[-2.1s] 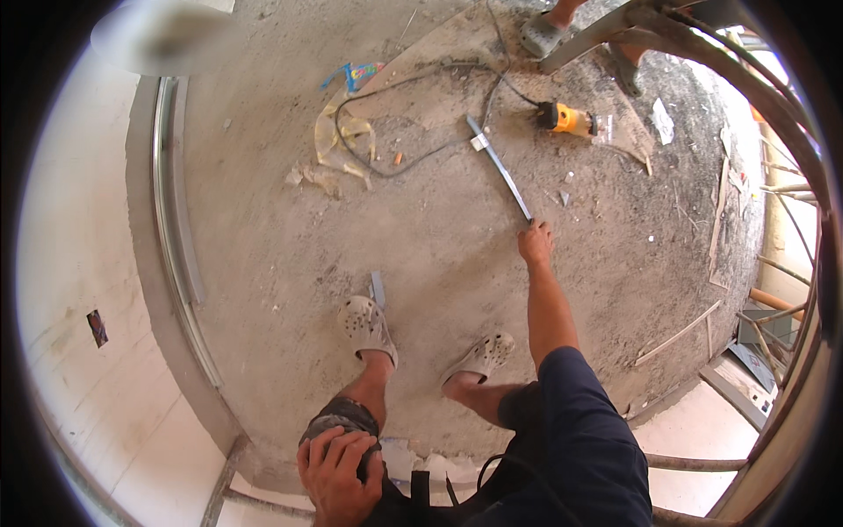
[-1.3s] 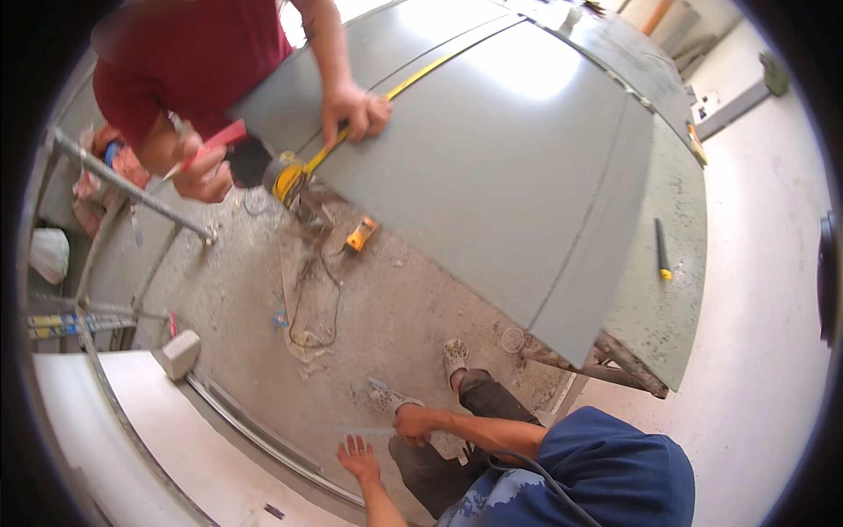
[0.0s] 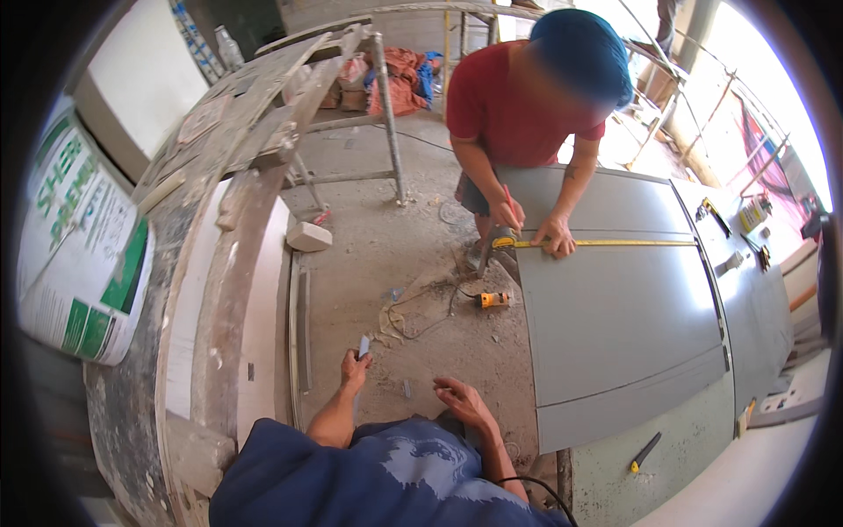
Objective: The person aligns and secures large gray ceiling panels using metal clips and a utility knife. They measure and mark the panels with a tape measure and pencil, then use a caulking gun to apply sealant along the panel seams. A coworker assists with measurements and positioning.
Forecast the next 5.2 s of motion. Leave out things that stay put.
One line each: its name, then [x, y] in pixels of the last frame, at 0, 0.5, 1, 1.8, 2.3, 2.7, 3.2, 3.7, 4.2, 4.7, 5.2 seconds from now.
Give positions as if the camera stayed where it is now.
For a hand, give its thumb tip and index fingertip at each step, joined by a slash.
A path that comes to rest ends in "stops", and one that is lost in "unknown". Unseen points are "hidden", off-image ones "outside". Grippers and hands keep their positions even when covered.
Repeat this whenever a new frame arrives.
short flat metal strip: [362, 353] [353, 317] [365, 259] [425, 144] [497, 86] [532, 71] [591, 69] [628, 86] [684, 116] [703, 136] [719, 151]
left hand: [370, 352]/[363, 355] [356, 288]/[359, 300] [365, 255]/[365, 257] [420, 147]/[422, 146] [502, 76]/[504, 79] [543, 65]/[544, 66] [594, 62]/[598, 65] [633, 86]/[633, 84] [686, 118]/[687, 119] [706, 138]/[704, 139] [721, 151]/[720, 153]
right hand: [440, 390]/[438, 381] [457, 341]/[456, 337] [494, 292]/[492, 300] [479, 132]/[480, 139] [495, 84]/[496, 89] [524, 123]/[525, 128] [536, 169]/[533, 172] [661, 131]/[657, 137] [715, 169]/[719, 178] [765, 211]/[767, 217] [766, 202]/[766, 209]

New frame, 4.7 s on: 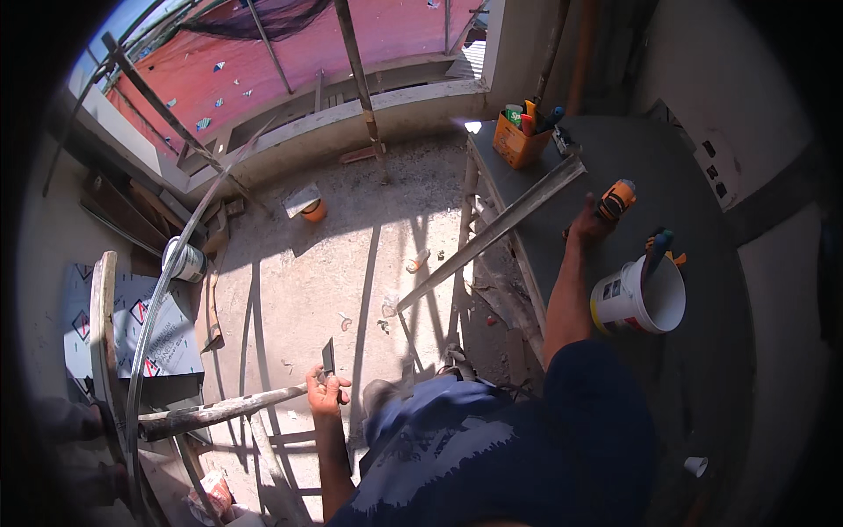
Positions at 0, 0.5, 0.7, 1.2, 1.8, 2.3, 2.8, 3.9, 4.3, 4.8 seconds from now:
short flat metal strip: [332, 393] [328, 259] [316, 221] [277, 188] [308, 159] [335, 181] [344, 179] [311, 195] [282, 223] [316, 245]
orange cordless drill: [603, 215] [604, 236] [578, 257] [409, 243] [342, 224] [359, 231] [368, 232] [441, 260] [549, 261] [597, 214]
left hand: [332, 377]/[325, 366] [329, 251]/[327, 246] [316, 210]/[318, 204] [278, 161]/[286, 158] [290, 146]/[315, 138] [315, 158]/[343, 160] [327, 155]/[354, 158] [306, 147]/[322, 149] [265, 184]/[277, 184] [303, 215]/[308, 216]
right hand: [592, 194]/[618, 205] [611, 209]/[622, 222] [582, 236]/[596, 246] [407, 230]/[422, 223] [316, 218]/[333, 207] [330, 225]/[342, 212] [339, 221]/[351, 210] [424, 238]/[437, 237] [552, 239]/[551, 241] [601, 200]/[609, 205]

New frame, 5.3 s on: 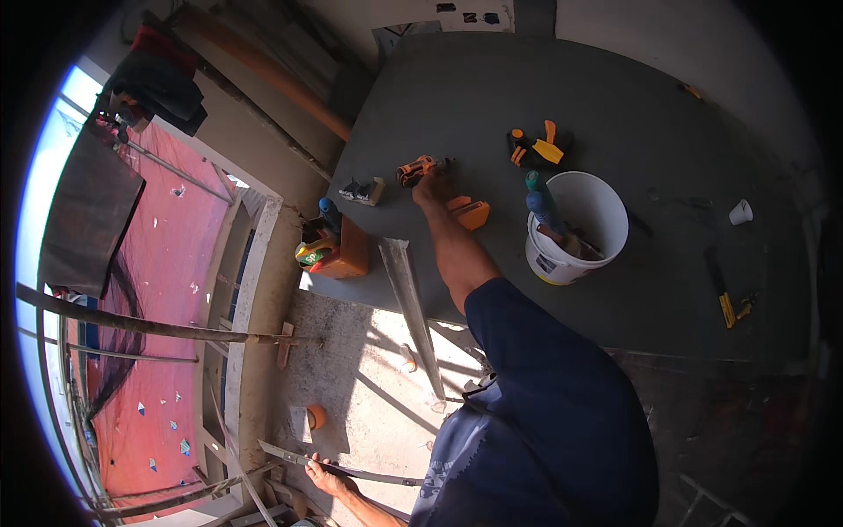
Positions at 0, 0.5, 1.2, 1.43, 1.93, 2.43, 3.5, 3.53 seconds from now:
short flat metal strip: [342, 470] [409, 392] [557, 433] [591, 448] [581, 323] stops
orange cordless drill: [441, 188] [452, 209] [452, 209] [452, 209] [452, 209] [452, 209] hidden hidden
left hand: [309, 461]/[308, 456] [421, 420]/[421, 412] [556, 454]/[564, 452] [603, 463]/[611, 465] [584, 364]/[584, 350] [575, 416]/[577, 411] [668, 410]/[663, 410] [673, 408]/[669, 407]
right hand: [423, 185]/[440, 169] [440, 312]/[439, 298] [596, 472]/[597, 462] [631, 480]/[627, 475] [635, 500]/[632, 498] [610, 494]/[607, 491] [693, 487]/[687, 487] [695, 488]/[690, 488]

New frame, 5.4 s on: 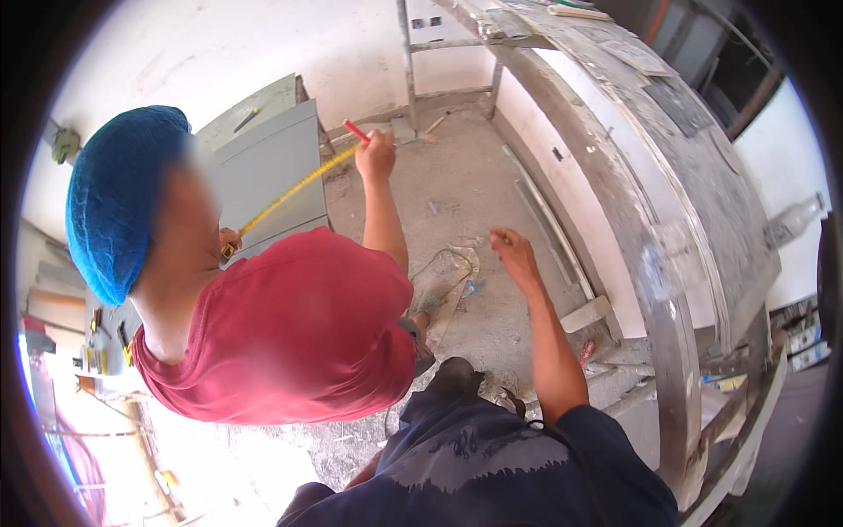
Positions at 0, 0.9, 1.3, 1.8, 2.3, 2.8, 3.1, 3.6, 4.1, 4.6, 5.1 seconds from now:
left hand: [376, 205]/[372, 200] [319, 192]/[317, 187] [311, 200]/[306, 195] [337, 186]/[333, 186] [361, 144]/[362, 150] [353, 112]/[355, 120] [335, 106]/[337, 115] [318, 110]/[327, 118] [324, 106]/[333, 112] [299, 106]/[314, 115] [294, 104]/[306, 110]
right hand: [493, 238]/[492, 233] [418, 200]/[419, 201] [464, 184]/[469, 184] [374, 92]/[378, 95] [393, 84]/[397, 87] [289, 77]/[291, 80] [260, 85]/[259, 90] [241, 108]/[236, 112] [238, 116]/[235, 120] stops

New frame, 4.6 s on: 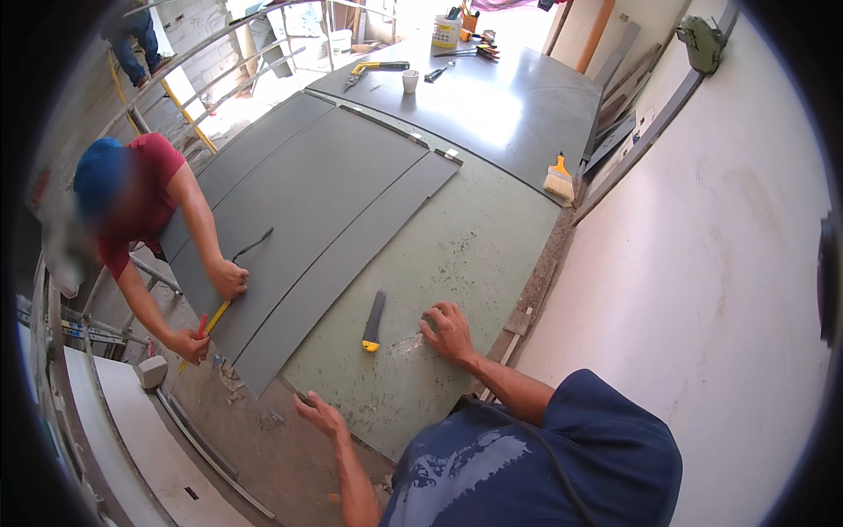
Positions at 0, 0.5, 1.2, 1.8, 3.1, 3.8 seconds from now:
left hand: [309, 391]/[295, 394] [311, 389]/[289, 388] [381, 472]/[380, 473] [377, 488]/[377, 487] [393, 492]/[387, 487] [318, 492]/[319, 498]
right hand: [424, 325]/[428, 315] [424, 326]/[429, 317] [428, 338]/[420, 324] [434, 312]/[438, 290] [442, 306]/[448, 287] [330, 401]/[326, 372]

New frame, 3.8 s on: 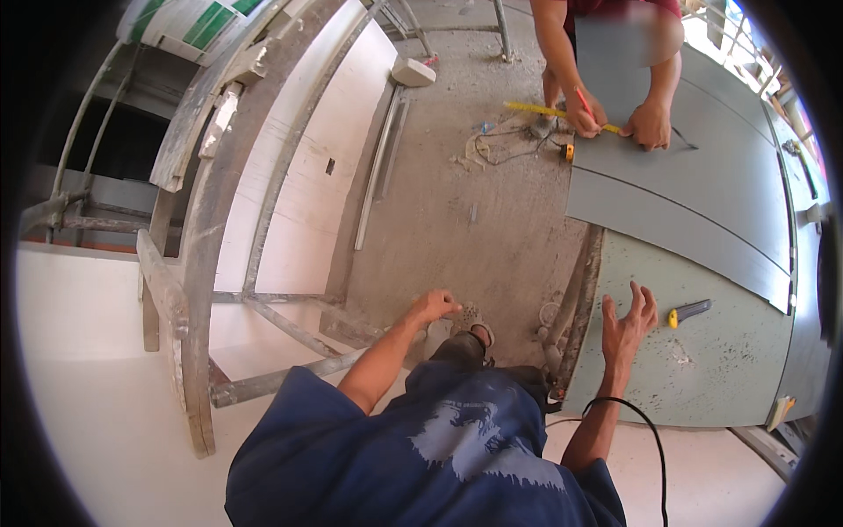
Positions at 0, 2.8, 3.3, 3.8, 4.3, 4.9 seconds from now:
long silver metal channel: [377, 165] [372, 171] [399, 176] [405, 213] [397, 214] [407, 219]
left hand: [457, 308]/[447, 309] [367, 206]/[370, 203] [408, 179]/[419, 176] [392, 204]/[405, 196] [365, 227]/[378, 207] [374, 227]/[387, 211]

